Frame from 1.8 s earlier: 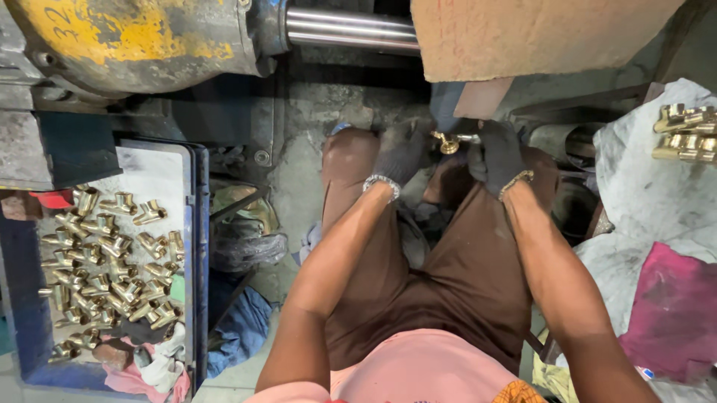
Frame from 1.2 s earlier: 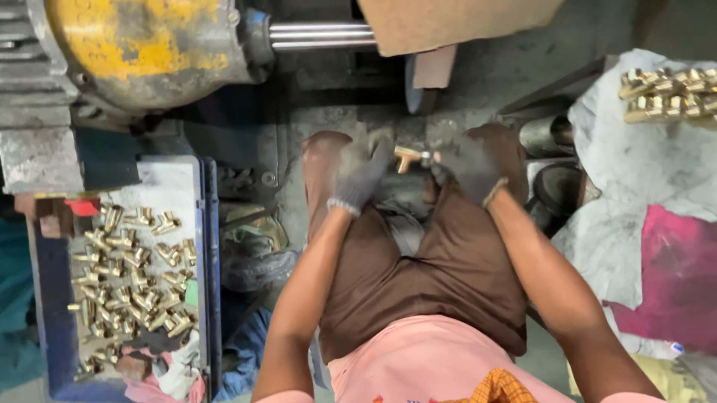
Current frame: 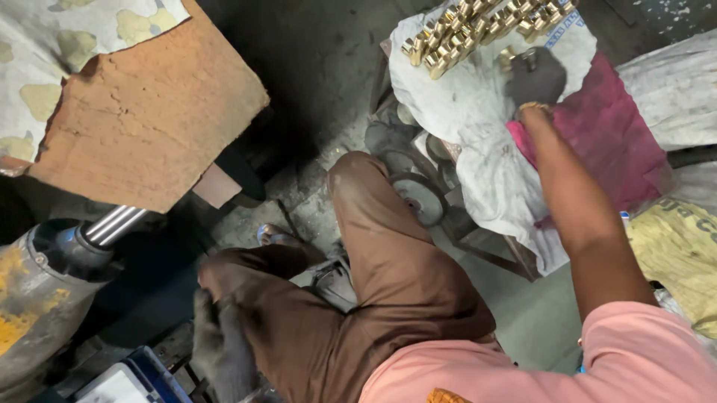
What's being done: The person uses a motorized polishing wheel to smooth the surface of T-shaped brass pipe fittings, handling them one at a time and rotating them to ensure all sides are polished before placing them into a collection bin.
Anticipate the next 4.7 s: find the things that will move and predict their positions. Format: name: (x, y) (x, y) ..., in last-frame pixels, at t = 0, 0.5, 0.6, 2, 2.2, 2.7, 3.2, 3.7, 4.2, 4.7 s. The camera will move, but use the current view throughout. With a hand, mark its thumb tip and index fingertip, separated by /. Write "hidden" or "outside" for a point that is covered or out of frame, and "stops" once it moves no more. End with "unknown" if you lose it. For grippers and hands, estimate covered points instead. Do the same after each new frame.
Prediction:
brass T-shaped pipe fitting: (510, 57) (502, 37) (506, 36) hidden hidden hidden (503, 47) stops
brass T-shaped pipe fitting: hidden hidden hidden hidden hidden (262, 312) (303, 215) (313, 181) (326, 217) (300, 186)
short steel holding tool: (531, 60) (523, 41) (531, 40) (323, 182) (327, 190) (310, 314) (324, 207) (317, 155) (333, 219) (311, 178)
left hand: (230, 306)/(198, 294) (225, 321)/(199, 314) (230, 321)/(205, 315) outside outside (248, 330)/(255, 298) (287, 222)/(301, 224) (296, 195)/(297, 189) (320, 226)/(318, 211) (291, 197)/(297, 203)
right hand: (517, 57)/(526, 59) (510, 38)/(521, 35) (516, 39)/(527, 36) (325, 197)/(330, 193) (325, 206)/(327, 196) (292, 315)/(269, 309) (308, 224)/(296, 207) (320, 176)/(317, 179) (329, 219)/(303, 208) (303, 189)/(301, 182)

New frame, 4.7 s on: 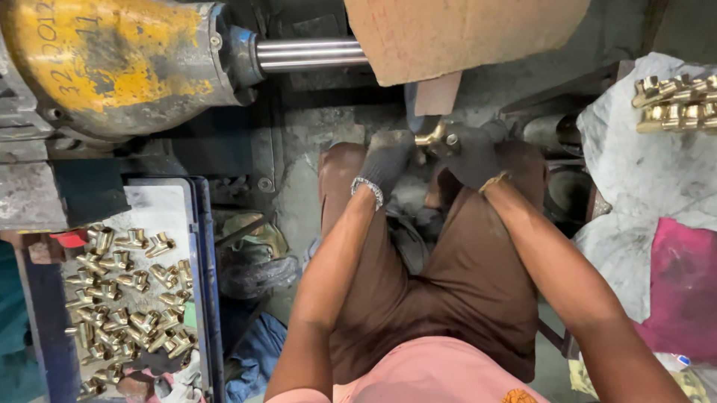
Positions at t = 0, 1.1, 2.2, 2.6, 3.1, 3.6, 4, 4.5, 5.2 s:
brass T-shaped pipe fitting: (430, 138) (427, 221) (399, 124) (405, 116) (410, 119) (425, 156) (429, 151) (414, 119) (406, 141)
short steel holding tool: (451, 140) (465, 240) (428, 130) (428, 119) (432, 120) (442, 132) (452, 145) (439, 125) (443, 154)
left hand: (411, 141)/(408, 149) (412, 217)/(418, 222) (384, 112)/(399, 117) (388, 113)/(392, 127) (389, 113)/(395, 120) (407, 164)/(411, 144) (412, 165)/(412, 136) (398, 118)/(390, 105) (379, 145)/(380, 151)
right hand: (436, 144)/(439, 135) (462, 221)/(448, 213) (433, 135)/(432, 116) (443, 111)/(445, 102) (441, 105)/(438, 116) (452, 171)/(449, 156) (440, 146)/(437, 133) (432, 132)/(434, 116) (431, 167)/(434, 150)

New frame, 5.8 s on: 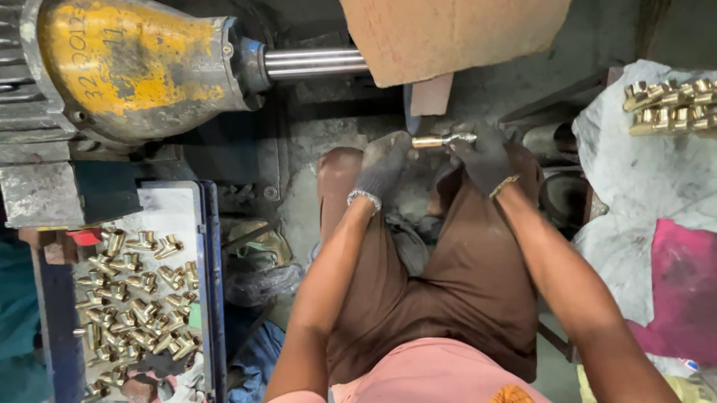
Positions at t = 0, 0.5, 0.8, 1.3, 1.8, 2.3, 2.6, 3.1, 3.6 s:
brass T-shaped pipe fitting: (427, 142) (420, 142) (403, 146) (401, 146) (410, 141) (414, 189) (412, 143) (408, 139) (444, 243)
short steel holding tool: (460, 138) (454, 137) (424, 139) (424, 140) (433, 137) (452, 196) (435, 145) (429, 143) hidden
left hand: (407, 136)/(412, 154) (398, 136)/(401, 148) (383, 151)/(381, 146) (382, 130)/(383, 140) (391, 126)/(394, 142) (395, 167)/(402, 162) (396, 126)/(402, 143) (390, 130)/(393, 146) (432, 250)/(438, 229)
right hand: (454, 142)/(455, 132) (444, 140)/(446, 137) (434, 130)/(435, 136) (436, 133)/(427, 140) (438, 130)/(436, 142) (450, 197)/(449, 184) (448, 141)/(450, 139) (439, 133)/(436, 134) (447, 253)/(442, 234)

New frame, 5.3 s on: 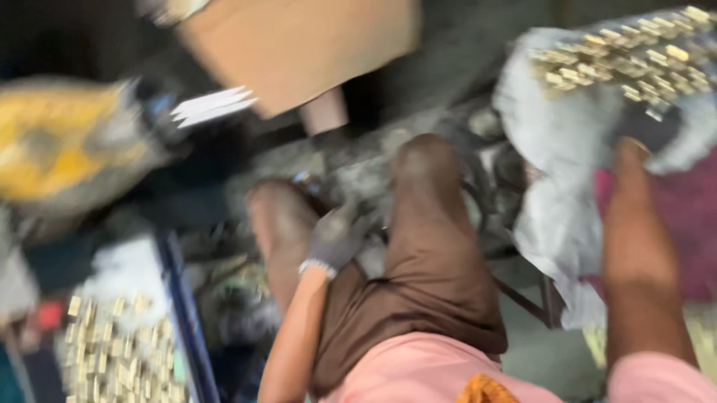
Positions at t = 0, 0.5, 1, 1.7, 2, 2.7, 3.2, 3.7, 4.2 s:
brass T-shaped pipe fitting: (636, 96) hidden hidden hidden hidden (603, 106) stops
brass T-shaped pipe fitting: hidden hidden hidden hidden (170, 272) (360, 146) (366, 146) (372, 176) (367, 144)
short steel holding tool: (655, 113) (421, 144) (367, 156) (377, 151) (341, 180) (384, 149) (389, 165) (394, 184) (395, 130)
left hand: (369, 219)/(362, 204) (263, 229)/(234, 220) (85, 338)/(64, 333) (71, 366)/(44, 382) (162, 286)/(150, 276) (339, 147)/(354, 148) (362, 156)/(355, 148) (352, 166)/(362, 172) (349, 141)/(358, 154)
right hand: (631, 111)/(641, 115) (409, 165)/(418, 160) (357, 171)/(369, 166) (356, 163)/(360, 151) (319, 195)/(312, 176) (370, 154)/(366, 150) (371, 137)/(368, 143) (386, 185)/(364, 160) (382, 140)/(382, 140)

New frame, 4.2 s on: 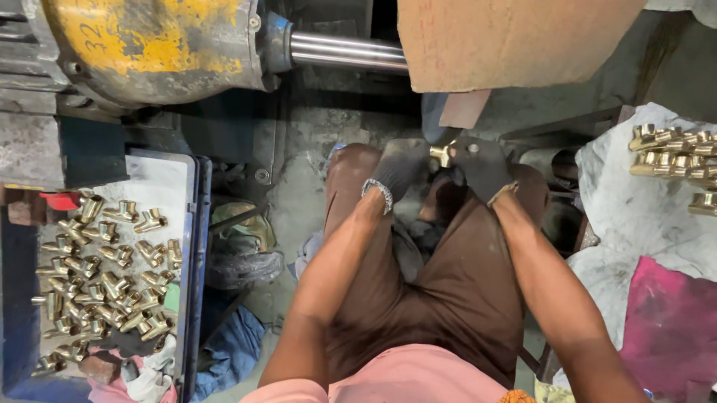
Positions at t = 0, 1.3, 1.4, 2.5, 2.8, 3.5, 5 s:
brass T-shaped pipe fitting: (441, 153) (400, 206) (411, 197) (428, 145) (429, 124) (446, 166) (427, 119)
short steel holding tool: (473, 148) (445, 223) (443, 213) (460, 154) hidden hidden (463, 116)
left hand: (428, 145)/(430, 161) (377, 196)/(390, 189) (379, 197)/(392, 190) (423, 145)/(420, 144) (422, 147)/(416, 131) (417, 192)/(427, 159) (394, 130)/(405, 126)
right hand: (456, 153)/(455, 153) (450, 226)/(449, 212) (446, 221)/(444, 203) (460, 160)/(463, 154) (459, 114)/(453, 127) (456, 165)/(456, 146) (461, 123)/(461, 118)

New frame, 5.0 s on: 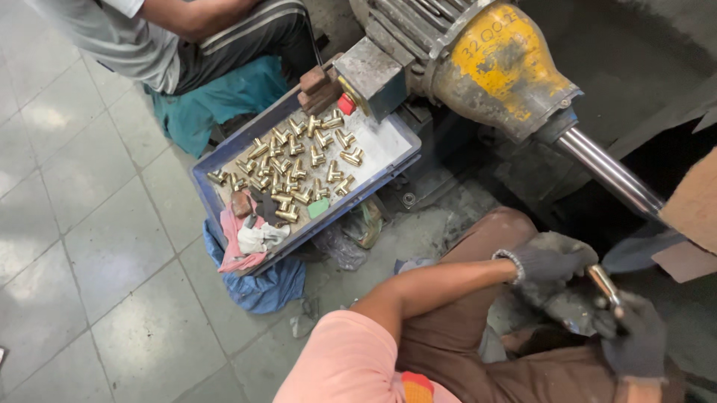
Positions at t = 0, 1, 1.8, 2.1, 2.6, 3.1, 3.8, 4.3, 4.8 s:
brass T-shaped pipe fitting: (602, 281) (600, 298) (573, 289) (580, 319) (578, 308) (577, 309) (567, 336) (504, 346) outside
short steel holding tool: (616, 309) (637, 329) (608, 335) (598, 337) (595, 325) (596, 326) (567, 365) outside (526, 352)
left hand: (595, 260)/(596, 267) (593, 275)/(587, 287) (557, 304)/(566, 282) (582, 292)/(574, 305) (581, 284)/(571, 294) (581, 285)/(566, 292) (567, 313)/(577, 306) (517, 332)/(529, 315) (518, 340)/(529, 332)
right hand: (611, 312)/(612, 309) (630, 308)/(629, 306) (612, 317)/(607, 314) (615, 339)/(603, 332) (617, 327)/(602, 327) (617, 325)/(598, 328) (568, 373)/(576, 366) outside/(543, 393) (511, 352)/(525, 344)

